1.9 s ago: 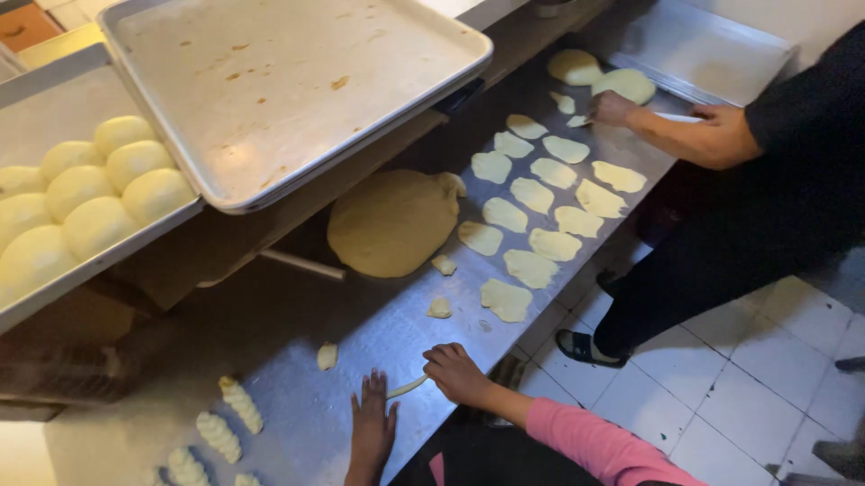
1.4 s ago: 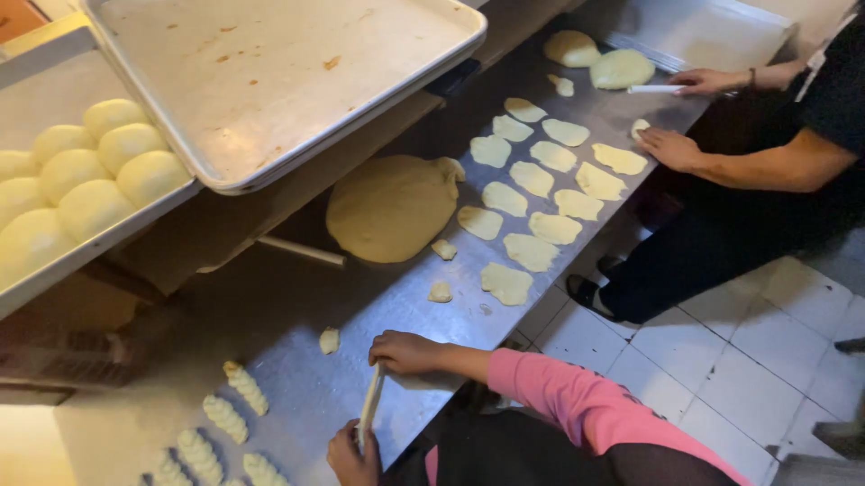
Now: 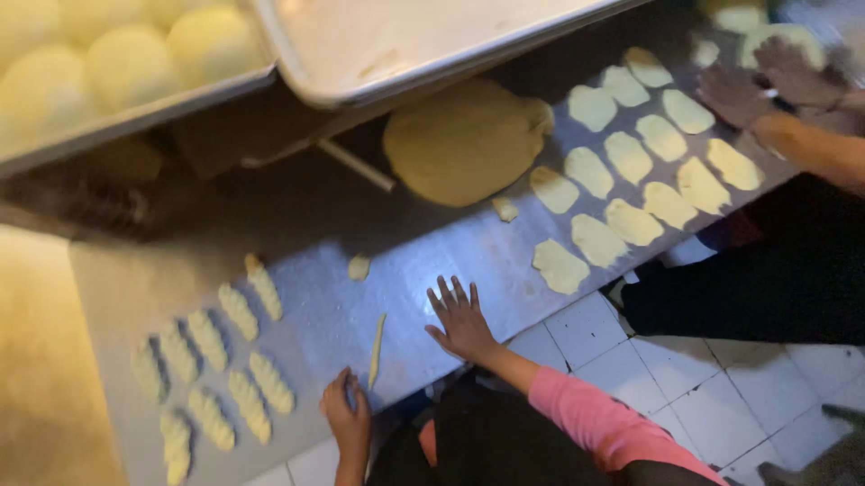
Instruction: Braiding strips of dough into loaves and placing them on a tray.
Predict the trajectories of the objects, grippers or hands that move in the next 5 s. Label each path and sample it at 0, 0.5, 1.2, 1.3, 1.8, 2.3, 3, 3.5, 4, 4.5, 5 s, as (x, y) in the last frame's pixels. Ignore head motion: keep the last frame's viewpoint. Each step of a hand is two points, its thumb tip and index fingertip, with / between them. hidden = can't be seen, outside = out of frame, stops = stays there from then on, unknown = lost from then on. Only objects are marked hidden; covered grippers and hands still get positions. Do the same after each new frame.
thin dough strip: hidden (431, 301) (454, 313) (457, 314) (454, 340) (403, 351) (411, 361) stops
thin dough strip: (358, 267) (358, 267) (358, 267) (358, 267) (358, 267) (358, 267) (361, 290) (356, 284) (351, 277) (346, 271) (365, 300)
left hand: (359, 382)/(350, 368) (414, 374)/(405, 352) (454, 303)/(440, 270) (457, 331)/(442, 297) (415, 356)/(412, 348) (387, 323)/(368, 323) (347, 338)/(334, 336) (316, 423)/(309, 414) (344, 298)/(334, 272) (347, 275)/(326, 246) (326, 327)/(322, 309)
right hand: (431, 326)/(433, 289) (415, 315)/(430, 272) (443, 326)/(450, 274) (454, 345)/(462, 297) (474, 344)/(476, 334) (403, 391)/(415, 381) (362, 293)/(356, 289) (276, 243)/(273, 207) (331, 302)/(325, 264) (339, 297)/(336, 246) (395, 285)/(396, 277)

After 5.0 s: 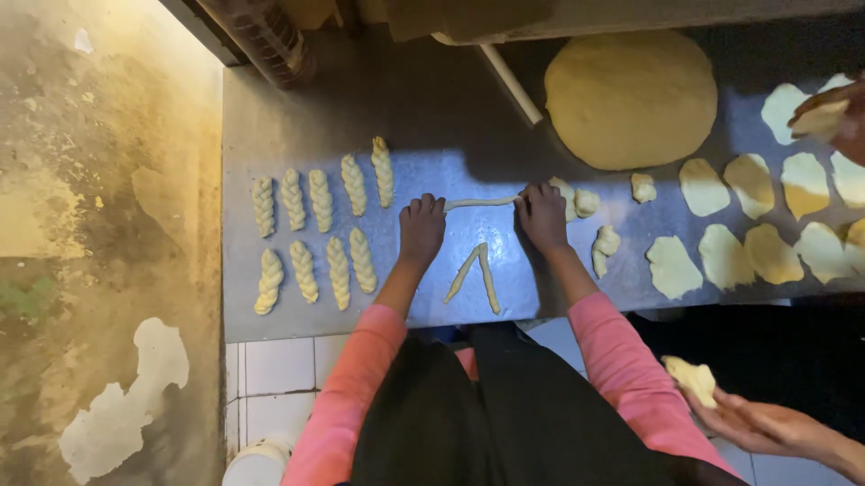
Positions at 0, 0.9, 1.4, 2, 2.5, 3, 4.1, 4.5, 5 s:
thin dough strip: (462, 273) (462, 273) (467, 253) hidden hidden hidden hidden hidden hidden
thin dough strip: (488, 279) (488, 279) (500, 264) hidden hidden hidden hidden hidden hidden
thin dough strip: (481, 203) (480, 286) (478, 280) hidden hidden hidden hidden hidden hidden
left hand: (439, 213)/(441, 195) (477, 332)/(469, 318) (456, 256)/(449, 253) (454, 257)/(449, 247) (487, 306)/(487, 296) (457, 270)/(457, 264) (481, 309)/(482, 291) (452, 291)/(450, 285) (466, 301)/(471, 292)
right hand: (521, 200)/(525, 191) (485, 234)/(512, 224) (505, 273)/(511, 275) (464, 298)/(486, 289) (495, 272)/(487, 262) (480, 291)/(492, 271) (497, 287)/(499, 283) (464, 306)/(468, 292) (490, 300)/(498, 290)

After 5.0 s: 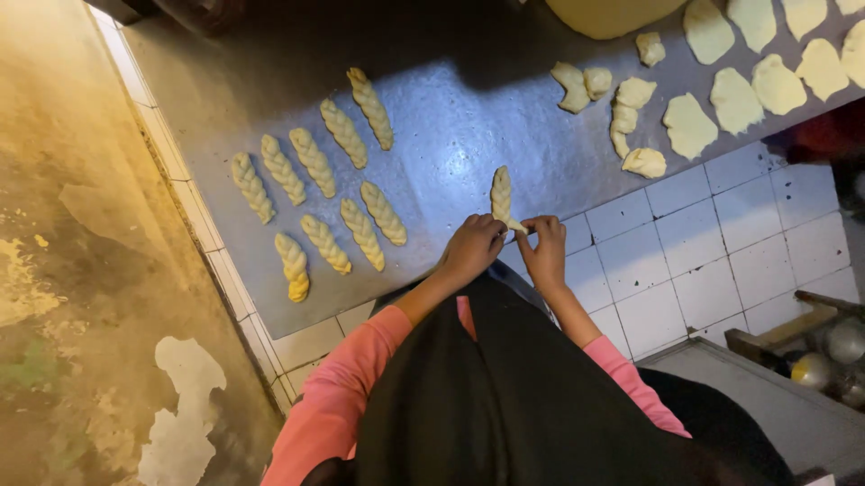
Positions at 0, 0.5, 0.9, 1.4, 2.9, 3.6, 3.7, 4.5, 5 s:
braided dough loaf: (501, 198) (501, 203) (496, 202) (497, 199) (438, 196) (350, 191) (353, 190) outside outside
left hand: (500, 240)/(502, 230) (489, 243)/(488, 227) (490, 241)/(488, 235) (493, 253)/(493, 246) (459, 237)/(453, 234) (379, 234)/(373, 221) (378, 225)/(377, 217) outside outside
right hand: (521, 233)/(528, 221) (503, 240)/(506, 237) (502, 251)/(501, 238) (511, 238)/(513, 232) (428, 175)/(424, 156) (333, 190)/(328, 164) (336, 184)/(333, 164) outside outside

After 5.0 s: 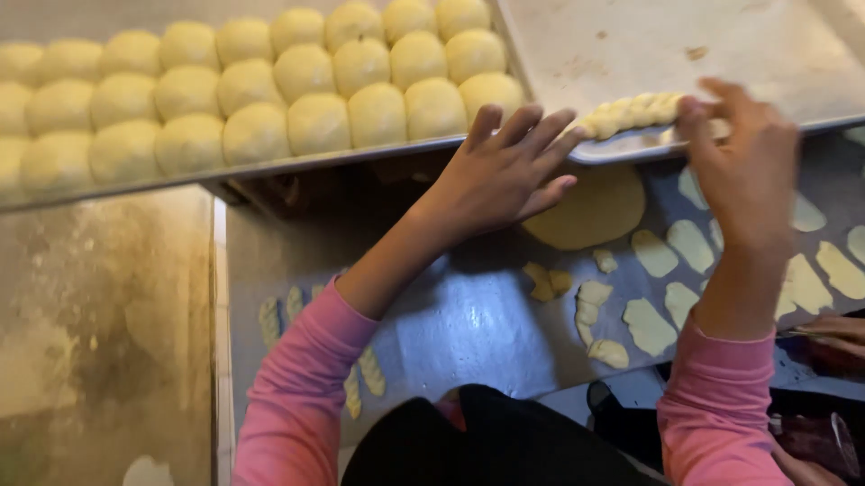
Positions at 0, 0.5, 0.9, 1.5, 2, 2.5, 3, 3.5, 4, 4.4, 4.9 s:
braided dough loaf: (379, 290) (379, 290) (379, 290) (379, 278) (424, 301) (792, 113) (811, 55) (806, 53) (814, 60) (818, 56) (791, 66)
left hand: (569, 181)/(575, 127) (378, 263)/(372, 250) (374, 270)/(376, 262) (372, 259)/(378, 253) (396, 285)/(407, 270) (724, 116)/(714, 108) (722, 88)/(706, 85) (734, 88)/(737, 61) (717, 72)/(733, 52) (723, 86)/(714, 70) (706, 78)/(697, 70)
right hand: (689, 99)/(711, 86) (511, 275)/(511, 275) (440, 342)/(439, 338) (404, 314)/(417, 271) (433, 328)/(425, 301) (819, 118)/(796, 73) (828, 65)/(788, 57) (827, 63)/(812, 33) (847, 58)/(822, 38) outside (834, 75)/(829, 51)

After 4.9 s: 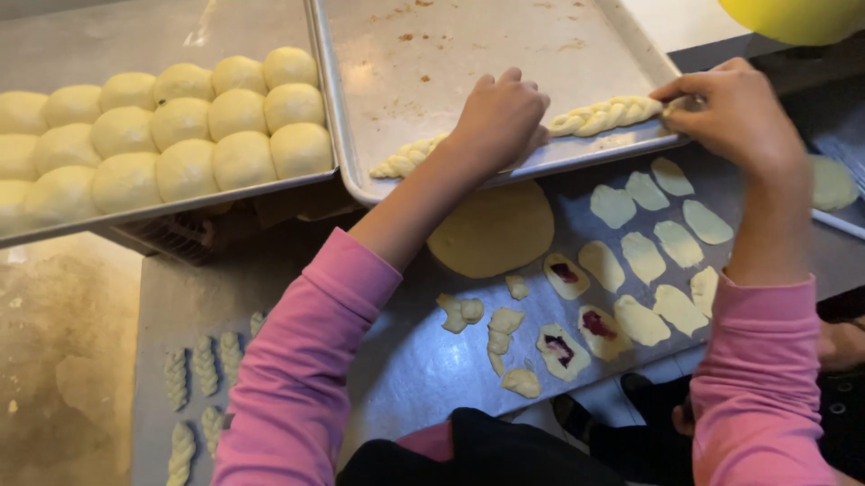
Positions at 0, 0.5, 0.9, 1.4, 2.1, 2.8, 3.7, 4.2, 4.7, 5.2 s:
braided dough loaf: (605, 116) hidden hidden hidden hidden (634, 117) stops
braided dough loaf: (230, 411) (230, 411) (230, 411) (301, 404) (287, 378) (430, 60) (447, 68) stops
braided dough loaf: (258, 324) (258, 324) (258, 324) (258, 324) hidden hidden (299, 325) (301, 325) (299, 330) (299, 333)
left hand: (540, 126)/(533, 118) (257, 361)/(248, 343) (288, 402)/(290, 378) (325, 381)/(322, 369) (290, 361)/(298, 344) (400, 44)/(398, 40) (303, 310)/(290, 286) (305, 301)/(294, 290) (299, 333)/(298, 313) (305, 323)/(304, 312)
right hand: (671, 116)/(665, 92) (532, 224)/(521, 208) (347, 406)/(345, 401) (327, 423)/(338, 402) (355, 354)/(352, 328) (469, 27)/(482, 4) (404, 372)/(402, 364) (435, 416)/(436, 407) stops

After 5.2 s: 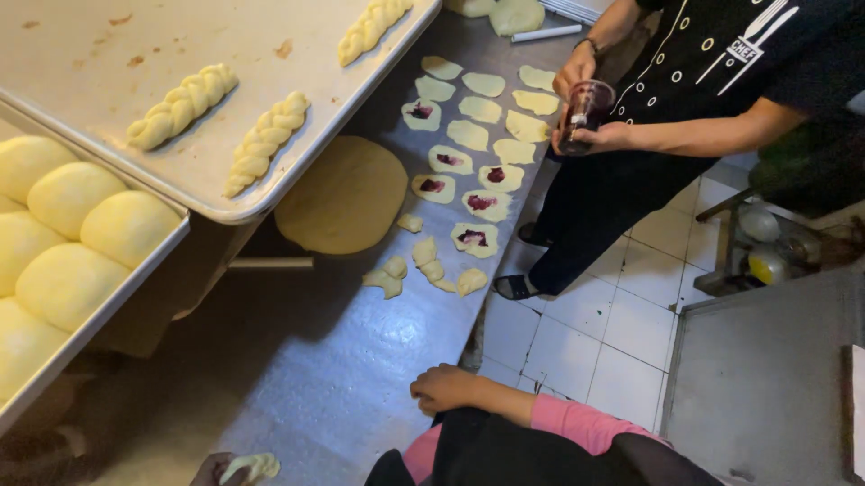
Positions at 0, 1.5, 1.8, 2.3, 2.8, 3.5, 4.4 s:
braided dough loaf: (251, 467) (390, 385) (389, 378) (346, 323) outside outside hidden
left hand: (249, 452)/(239, 445) (384, 401)/(379, 387) (386, 402)/(375, 382) (334, 371)/(322, 328) outside (337, 50)/outside outside
right hand: (422, 404)/(417, 397) (397, 374)/(393, 370) (394, 371)/(389, 365) (376, 309)/(353, 304) outside outside outside

